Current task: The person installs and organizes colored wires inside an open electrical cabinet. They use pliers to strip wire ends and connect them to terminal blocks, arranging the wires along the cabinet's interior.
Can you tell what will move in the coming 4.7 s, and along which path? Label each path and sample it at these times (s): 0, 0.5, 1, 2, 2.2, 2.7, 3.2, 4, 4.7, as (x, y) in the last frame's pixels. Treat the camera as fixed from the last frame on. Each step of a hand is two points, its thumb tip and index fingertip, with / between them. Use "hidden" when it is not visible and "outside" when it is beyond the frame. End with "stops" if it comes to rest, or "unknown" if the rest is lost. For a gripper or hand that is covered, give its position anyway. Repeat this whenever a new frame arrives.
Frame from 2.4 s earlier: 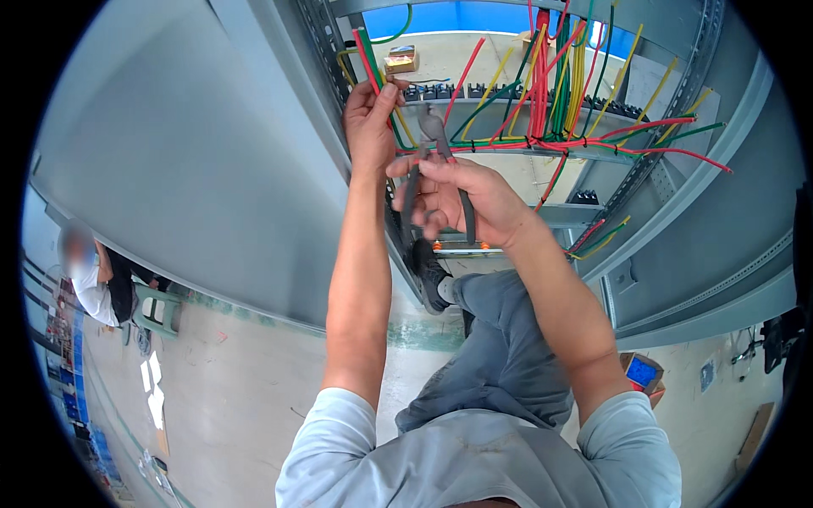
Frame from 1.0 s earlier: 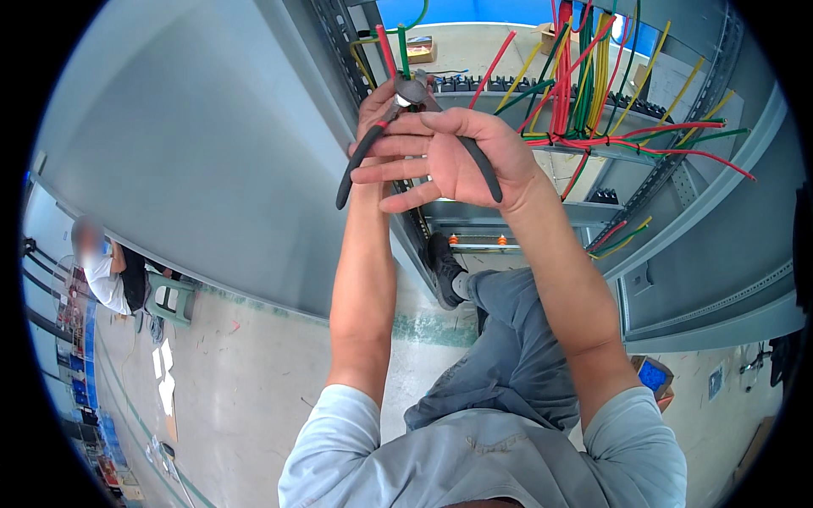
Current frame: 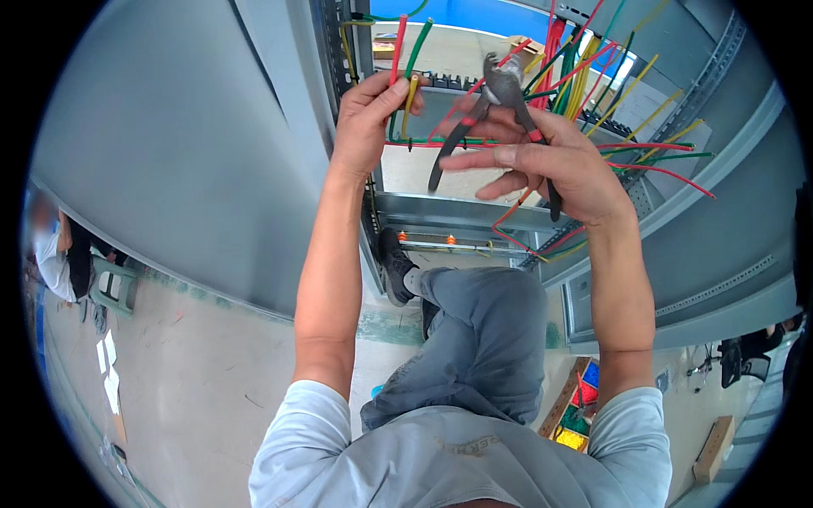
cable cutter pliers with dark handles: (502, 102) (466, 96) (453, 94) (455, 81) (455, 73) (525, 113) (497, 144) (411, 77) (409, 78)
bunch of thick red, green and yellow wires: (404, 84) (393, 115) (374, 120) (383, 100) (389, 94) (375, 100) (363, 97) (348, 116) (365, 123)
left hand: (405, 81)/(425, 81) (419, 85)/(436, 86) (418, 91)/(437, 91) (400, 66)/(419, 64) (395, 59)/(414, 56) (398, 78)/(409, 64) (394, 85)/(396, 71) (390, 102)/(396, 85) (389, 98)/(399, 88)
right hand: (508, 143)/(467, 106) (492, 134)/(489, 94) (473, 117)/(450, 64) (469, 85)/(481, 76) (463, 69)/(470, 61) (492, 139)/(484, 147) (493, 165)/(495, 134) (450, 91)/(441, 27) (443, 82)/(439, 57)

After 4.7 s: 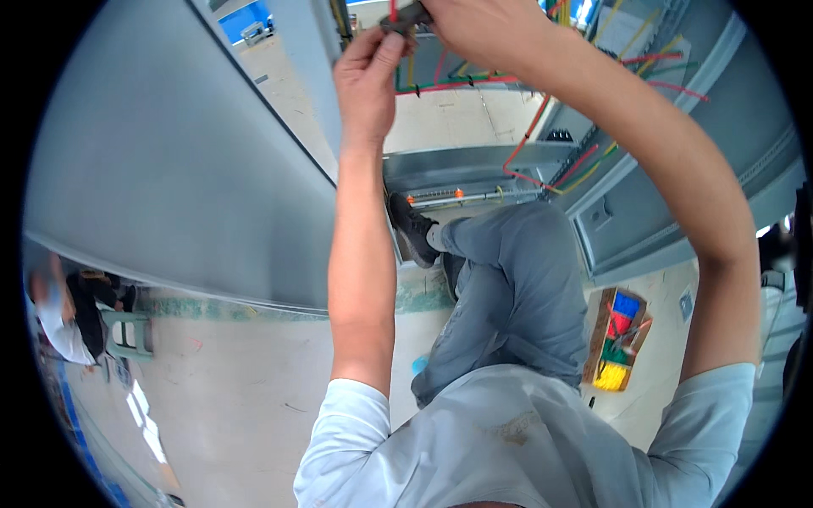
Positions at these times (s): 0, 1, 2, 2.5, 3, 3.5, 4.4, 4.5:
cable cutter pliers with dark handles: (412, 17) hidden (577, 259) (592, 233) (462, 18) outside stops
bunch of thick red, green and yellow wires: (401, 38) (392, 23) (404, 31) (410, 2) (386, 12) stops
thin red wire: (441, 66) (441, 66) (441, 66) outside outside outside stops
left hand: (394, 37)/(401, 28) (367, 25)/(369, 17) (439, 49)/(383, 26) (430, 18)/(425, 17) (440, 21)/(442, 13) (420, 22)/(440, 16) (386, 32)/(414, 25) (380, 35)/(410, 25)
right hand: (447, 14)/outside outside (571, 259)/(560, 248) (591, 241)/(570, 224) (493, 42)/(410, 43) (479, 2)/(404, 13) stops

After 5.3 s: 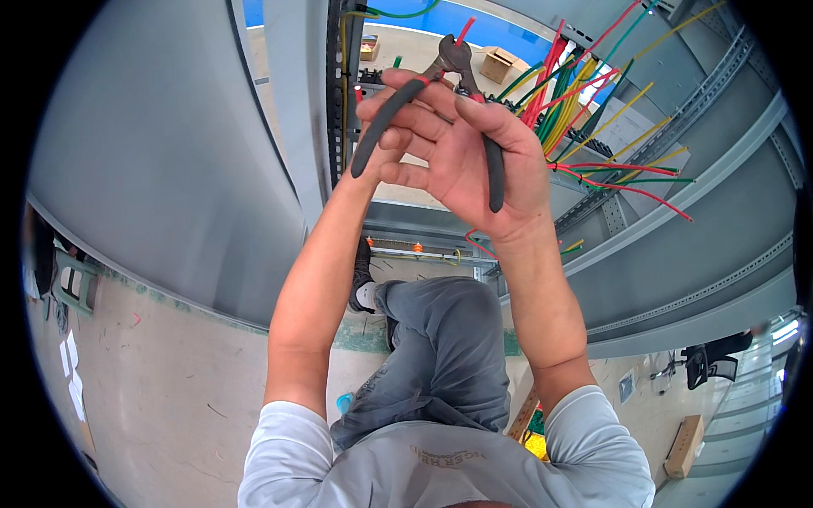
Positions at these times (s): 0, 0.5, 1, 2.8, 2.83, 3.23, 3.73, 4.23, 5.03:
cable cutter pliers with dark handles: (450, 72) (455, 77) (433, 230) (503, 70) (509, 67) (509, 75) (544, 117) (474, 122) (459, 100)
thin red wire: (464, 33) (459, 37) (429, 85) (443, 94) (448, 92) (452, 87) (434, 101) (446, 69) hidden
thin green wire: (518, 80) (518, 80) (518, 80) (468, 104) (475, 100) (470, 93) (460, 92) (463, 59) (453, 67)
left hand: (393, 88)/(426, 80) (365, 98)/(393, 84) (435, 83)/(444, 77) (459, 111)/(462, 102) (461, 108)/(465, 99) (465, 101)/(472, 95) (460, 94)/(470, 81) (452, 86)/(464, 64) (427, 93)/(445, 84)
right hand: (471, 90)/(396, 79) (471, 84)/(412, 77) (434, 246)/(408, 257) (477, 79)/(480, 73) (479, 79)/(483, 72) (485, 83)/(494, 75) (527, 123)/(502, 133) (488, 133)/(431, 151) (491, 104)/(418, 105)

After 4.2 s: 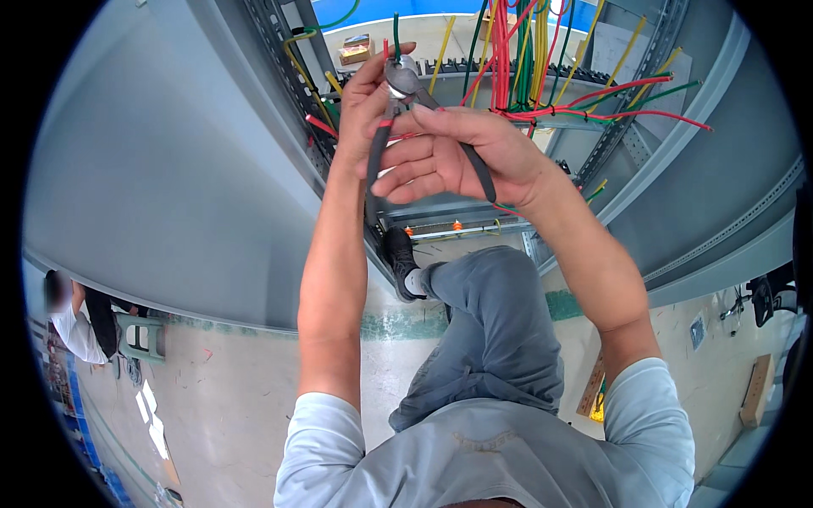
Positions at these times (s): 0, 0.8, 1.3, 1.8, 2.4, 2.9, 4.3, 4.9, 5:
cable cutter pliers with dark handles: (409, 98) (380, 85) (393, 91) (510, 199) (423, 99) (417, 75) (438, 86) (533, 209) (544, 213)
thin green wire: (396, 41) (389, 51) (403, 52) (416, 27) stops
thin yellow wire: (441, 56) (441, 56) (441, 56) (441, 56) (420, 51) (417, 48) (436, 50) (477, 47) (477, 47)
left hand: (397, 69)/(404, 43) (375, 85)/(393, 69) (387, 84)/(399, 73) (414, 111)/(396, 74) (405, 73)/(414, 50) (358, 79)/(393, 50) (426, 84)/(433, 66) (446, 117)/(434, 77) (460, 123)/(461, 84)
right hand: (424, 103)/(381, 139) (415, 74)/(344, 105) (407, 85)/(366, 121) (502, 196)/(459, 213) (442, 94)/(370, 122) (446, 65)/(360, 92) (440, 90)/(390, 116) (523, 214)/(489, 222) (535, 219)/(501, 216)

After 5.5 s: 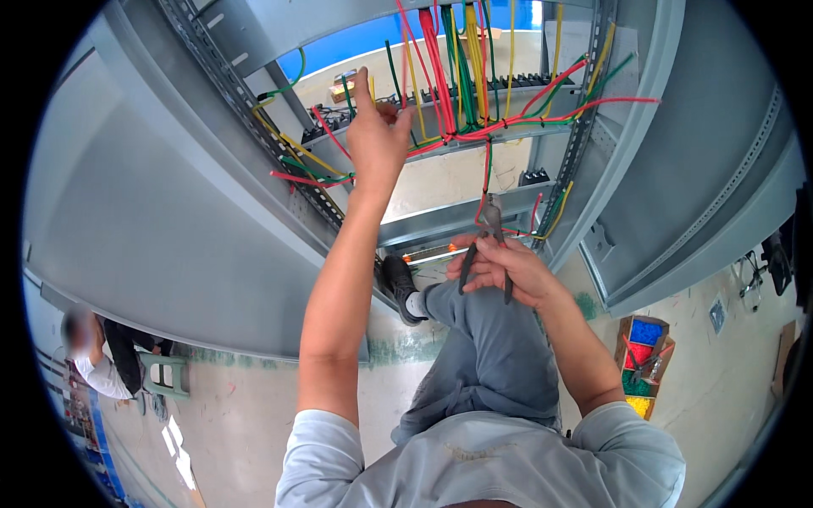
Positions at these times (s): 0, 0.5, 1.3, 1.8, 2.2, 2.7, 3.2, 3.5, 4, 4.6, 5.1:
cable cutter pliers with dark handles: (492, 232) (456, 115) (403, 81) (436, 116) (439, 159) (553, 264) (536, 294) (539, 288) (544, 283) (528, 248) (392, 145)
thin red wire: (332, 133) (332, 133) (332, 133) (332, 133) (332, 133) (332, 133) (332, 133) (332, 133) (342, 164) (326, 161) (326, 161)
thin green wire: (348, 97) (348, 97) (348, 97) (348, 97) (348, 97) (348, 97) (348, 97) (348, 97) (335, 125) (361, 122) (361, 122)
thin yellow wire: (372, 89) (358, 111) (349, 104) (362, 97) (361, 84) (368, 113) (383, 129) (371, 117) stops
long thin red wire: (405, 79) (383, 90) (383, 90) (390, 87) (383, 89) (385, 107) (409, 112) stops
left hand: (414, 113)/(371, 78) (388, 104)/(390, 95) (382, 97)/(388, 80) (385, 89)/(395, 78) (378, 79)/(387, 70) (373, 78)/(382, 68) (390, 143)/(374, 119) (374, 124)/(347, 103) (333, 105)/(340, 94) (364, 150)/(353, 138) (378, 154)/(376, 146)
right hand: (482, 239)/(456, 244) (458, 132)/(453, 101) (422, 101)/(413, 77) (436, 140)/(422, 108) (459, 179)/(439, 162) (551, 290)/(536, 248) (536, 317)/(521, 287) (537, 311)/(522, 286) (546, 306)/(532, 277) (518, 264)/(509, 250) (380, 163)/(388, 155)

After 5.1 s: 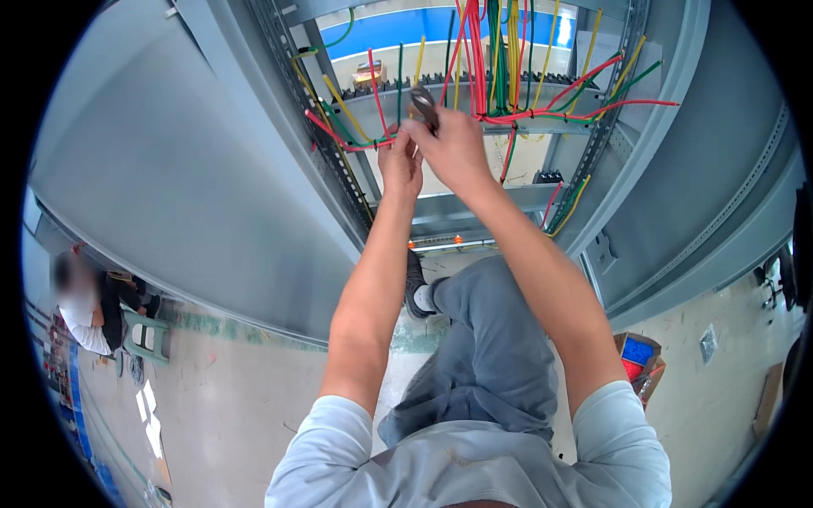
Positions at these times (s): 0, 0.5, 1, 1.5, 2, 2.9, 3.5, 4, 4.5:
cable cutter pliers with dark handles: (427, 112) (386, 89) (446, 129) (513, 241) (514, 118) (453, 44) (452, 37) stops
thin red wire: (377, 94) (357, 89) (356, 74) stops
thin green wire: (400, 84) (364, 67) stops
thin yellow wire: (418, 71) (418, 71) (418, 71) (418, 71) (419, 65) (409, 57) stops
long thin red wire: (455, 53) (455, 53) (455, 53) (455, 53) (426, 60) (422, 60) (426, 60) stops
left hand: (405, 126)/(403, 120) (411, 125)/(405, 119) (409, 131)/(411, 130) (437, 78)/(413, 59) (437, 72)/(433, 66) (423, 59)/(427, 48) stops
right hand: (412, 126)/(420, 122) (381, 98)/(392, 102) (431, 137)/(442, 148) (510, 253)/(508, 254) (535, 141)/(519, 97) (488, 62)/(467, 22) (487, 51)/(467, 17) (483, 48)/(471, 25) (471, 38)/(475, 25)

